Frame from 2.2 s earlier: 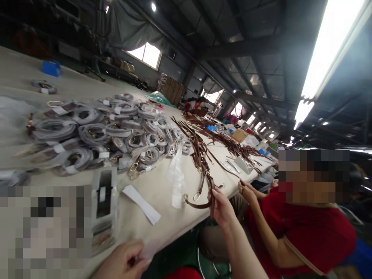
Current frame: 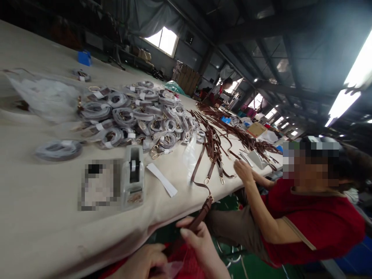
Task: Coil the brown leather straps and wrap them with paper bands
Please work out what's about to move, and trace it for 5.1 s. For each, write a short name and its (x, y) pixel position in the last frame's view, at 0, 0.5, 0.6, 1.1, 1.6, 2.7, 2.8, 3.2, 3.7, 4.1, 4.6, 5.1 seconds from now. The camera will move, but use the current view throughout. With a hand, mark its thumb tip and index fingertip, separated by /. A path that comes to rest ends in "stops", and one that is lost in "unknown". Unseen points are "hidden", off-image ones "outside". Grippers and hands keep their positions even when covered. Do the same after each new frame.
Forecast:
brown leather strap with gold clasps: (203, 212) (230, 216) (232, 218) (236, 224) (233, 220) (234, 223) (233, 223) (205, 220) (201, 221) (201, 218) (201, 217) (198, 217)
clear plastic sleeve: hidden (155, 252) (156, 252) (154, 253) (160, 262) (163, 269) (164, 267) (166, 257) (167, 253) (167, 254) (168, 257) (167, 252)
right hand: (185, 228)/(182, 227) (210, 223)/(203, 222) (216, 222)/(207, 222) (227, 229)/(217, 230) (226, 224)/(217, 227) (234, 226)/(224, 232) (229, 227)/(219, 231) (184, 242)/(181, 228) (206, 212)/(195, 212) (197, 226)/(194, 221) (193, 228)/(191, 226) (188, 229)/(187, 225)

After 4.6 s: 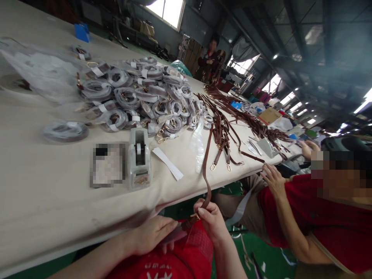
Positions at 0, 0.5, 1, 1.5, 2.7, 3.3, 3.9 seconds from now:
brown leather strap with gold clasps: (206, 201) (204, 201) (209, 203) (204, 204) (204, 202) (207, 207) (199, 204)
clear plastic sleeve: (174, 234) (173, 230) (173, 226) (172, 224) (173, 228) (177, 233) (172, 231)
left hand: (179, 219)/(173, 244) (178, 215)/(175, 240) (180, 236)/(173, 238) (176, 230)/(170, 238) (177, 216)/(168, 233) (181, 230)/(179, 243) (178, 221)/(173, 239)
right hand: (199, 211)/(196, 209) (193, 211)/(193, 208) (197, 212)/(198, 209) (194, 214)/(195, 211) (192, 213)/(193, 210) (194, 219)/(194, 216) (187, 216)/(187, 213)

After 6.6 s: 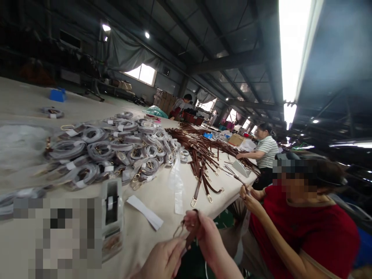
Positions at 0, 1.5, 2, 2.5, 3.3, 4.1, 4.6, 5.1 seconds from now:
brown leather strap with gold clasps: (191, 235) (193, 236) outside outside outside outside outside outside
clear plastic sleeve: (182, 253) outside outside outside outside outside outside outside
left hand: (191, 238)/(186, 262) (198, 222)/(197, 248) outside unknown

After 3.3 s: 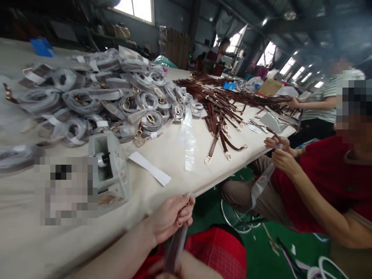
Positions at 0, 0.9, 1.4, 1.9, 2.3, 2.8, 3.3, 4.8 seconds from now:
brown leather strap with gold clasps: (176, 245) (189, 247) (157, 267) (150, 264) (152, 273) (146, 251) (165, 248) (148, 234)
clear plastic sleeve: (176, 245) (189, 247) (157, 267) (150, 264) (152, 273) (146, 251) (165, 248) (151, 242)
left hand: (192, 197)/(193, 207) (180, 248)/(186, 251) (163, 258)/outside (153, 249)/(157, 235) (155, 246)/outside (136, 229)/(156, 238) (164, 259)/(160, 266) (144, 222)/(149, 205)

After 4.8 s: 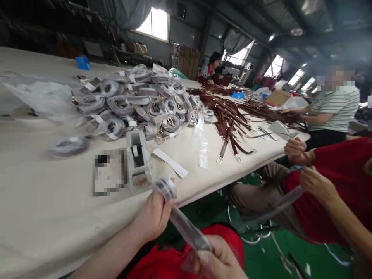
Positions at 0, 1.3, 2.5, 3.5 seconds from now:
brown leather strap with gold clasps: (174, 211) (173, 240) (185, 251) (181, 223)
clear plastic sleeve: (177, 217) (173, 240) (185, 251) (181, 223)
left hand: (171, 200)/(174, 190) (173, 213)/(180, 245) (187, 252)/(189, 236) (183, 218)/(183, 209)

